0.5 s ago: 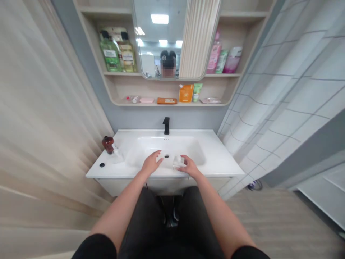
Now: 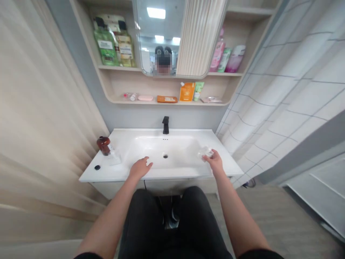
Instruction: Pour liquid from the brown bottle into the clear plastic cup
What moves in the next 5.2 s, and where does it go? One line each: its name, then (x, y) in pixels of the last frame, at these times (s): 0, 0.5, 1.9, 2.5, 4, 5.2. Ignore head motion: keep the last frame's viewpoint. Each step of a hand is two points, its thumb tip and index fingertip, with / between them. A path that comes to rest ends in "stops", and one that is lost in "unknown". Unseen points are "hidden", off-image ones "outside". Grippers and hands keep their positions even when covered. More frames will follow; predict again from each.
clear round dispenser bottle: (200, 159) (219, 154) stops
clear square plastic container: (115, 158) (115, 158) (114, 152) (128, 154) (168, 162) (170, 163)
white pump head with tube: (111, 150) (111, 150) hidden (126, 151) (168, 157) (168, 154)
left hand: (152, 163)/(149, 158) (150, 164)/(148, 160) (119, 150)/(106, 145) (136, 156)/(129, 150) (171, 162)/(168, 156) (170, 157)/(171, 152)

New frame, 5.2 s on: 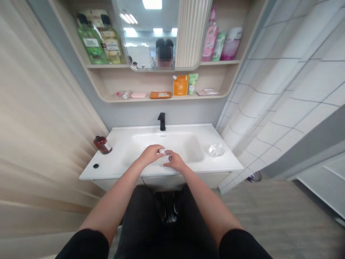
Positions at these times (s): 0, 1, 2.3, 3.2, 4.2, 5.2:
white pump head with tube: (162, 151) (108, 162) hidden (105, 163) stops
brown bottle with white label: (103, 145) (103, 145) (111, 135) (154, 151) (153, 151) (150, 150)
left hand: (164, 153)/(165, 148) (113, 163)/(108, 162) (116, 132)/(106, 130) (158, 155)/(154, 146) (157, 155)/(157, 146) (155, 154)/(158, 146)

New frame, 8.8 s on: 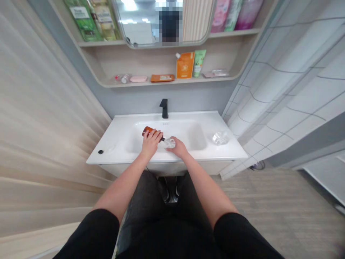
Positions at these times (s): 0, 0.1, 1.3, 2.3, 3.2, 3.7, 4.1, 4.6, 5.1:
white pump head with tube: (109, 150) (109, 150) (109, 150) (109, 150) (109, 150) (109, 150) (109, 150) (108, 146) (107, 142)
brown bottle with white label: (153, 134) (153, 134) (153, 131) (156, 129) (163, 123) (158, 131) (139, 131) (111, 129) (113, 129)
left hand: (157, 140)/(164, 133) (157, 140)/(164, 133) (158, 138)/(165, 132) (161, 137)/(169, 132) (167, 134)/(176, 131) (163, 136)/(168, 129) (142, 131)/(135, 124) (115, 130)/(106, 127) (110, 142)/(106, 140)

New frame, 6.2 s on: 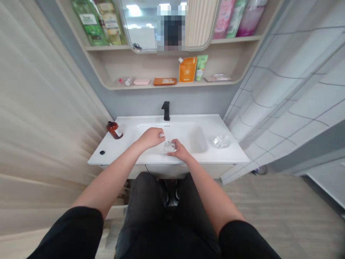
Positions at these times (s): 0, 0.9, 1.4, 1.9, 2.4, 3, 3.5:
white pump head with tube: (162, 135) (170, 143) (172, 144) (172, 144) (168, 144) stops
left hand: (163, 137)/(163, 137) (171, 144)/(168, 143) (168, 147)/(173, 145) (171, 148)/(175, 142) (171, 146)/(171, 138) (169, 149)/(167, 136) (170, 147)/(167, 138)

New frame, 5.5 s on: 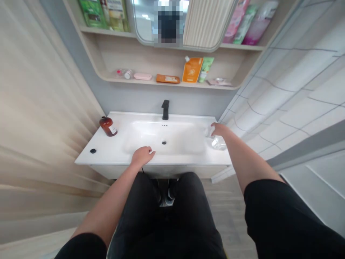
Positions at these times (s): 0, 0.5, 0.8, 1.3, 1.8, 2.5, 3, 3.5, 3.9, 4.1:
brown bottle with white label: (108, 127) (108, 127) (108, 127) (108, 127) (108, 127) (108, 127) (109, 126) (145, 150) (174, 178) (181, 182)
small black bottle cap: (93, 151) (93, 151) (93, 144) (92, 132) (99, 114) (103, 118) (104, 119) (137, 145) (169, 173) (170, 182)
left hand: (154, 151)/(152, 152) (149, 149)/(150, 147) (101, 146)/(95, 142) (94, 131)/(92, 129) (102, 116)/(99, 114) (107, 119)/(104, 119) (113, 123)/(103, 119) (145, 149)/(135, 138) (170, 178)/(169, 166) (170, 182)/(173, 176)
right hand: (211, 135)/(213, 126) (172, 149)/(172, 148) (173, 152)/(172, 150) (173, 151)/(171, 150) (173, 151)/(172, 151) (174, 150)/(172, 150) (174, 150)/(172, 150) (173, 152)/(171, 148) (173, 196)/(176, 168) (185, 198)/(184, 173)

